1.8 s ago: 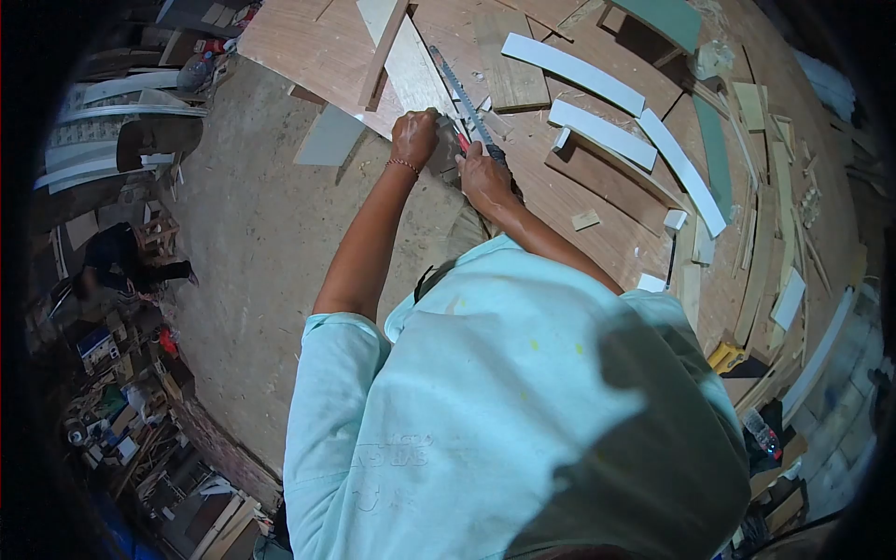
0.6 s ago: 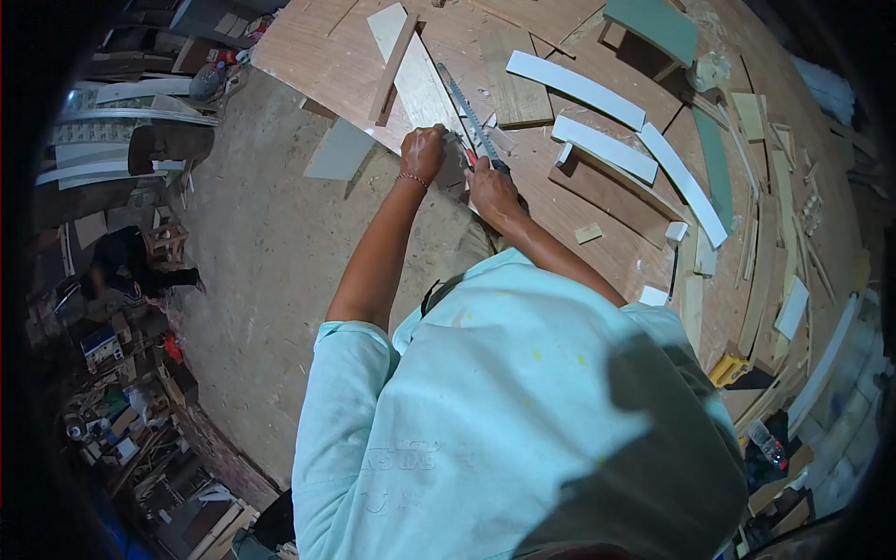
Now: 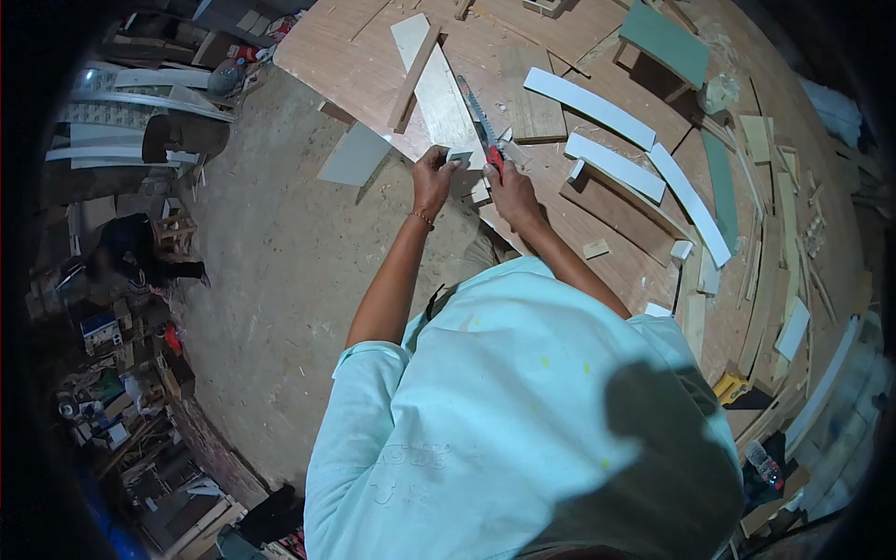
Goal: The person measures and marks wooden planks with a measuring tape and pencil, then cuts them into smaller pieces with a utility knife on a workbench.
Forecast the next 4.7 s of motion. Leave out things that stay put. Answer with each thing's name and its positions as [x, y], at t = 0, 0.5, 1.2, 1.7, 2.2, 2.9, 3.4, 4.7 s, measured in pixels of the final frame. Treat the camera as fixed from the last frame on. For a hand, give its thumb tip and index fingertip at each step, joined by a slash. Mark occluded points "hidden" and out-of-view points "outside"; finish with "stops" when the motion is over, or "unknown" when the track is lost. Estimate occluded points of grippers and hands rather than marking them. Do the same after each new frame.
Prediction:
red utility knife: [494, 157] [500, 164] [493, 168] [492, 168] [490, 183] stops
small white wood piece: [459, 155] [465, 164] [467, 173] [465, 178] [464, 172] [463, 166] stops
left hand: [458, 160]/[454, 158] [463, 166]/[462, 163] [463, 180]/[459, 170] [457, 189]/[456, 176] [453, 172]/[454, 169] stops
right hand: [487, 168]/[501, 172] [485, 161]/[489, 163] [487, 166]/[487, 178] [497, 168]/[493, 184] [487, 196]/[504, 194] [485, 200]/[501, 198] stops

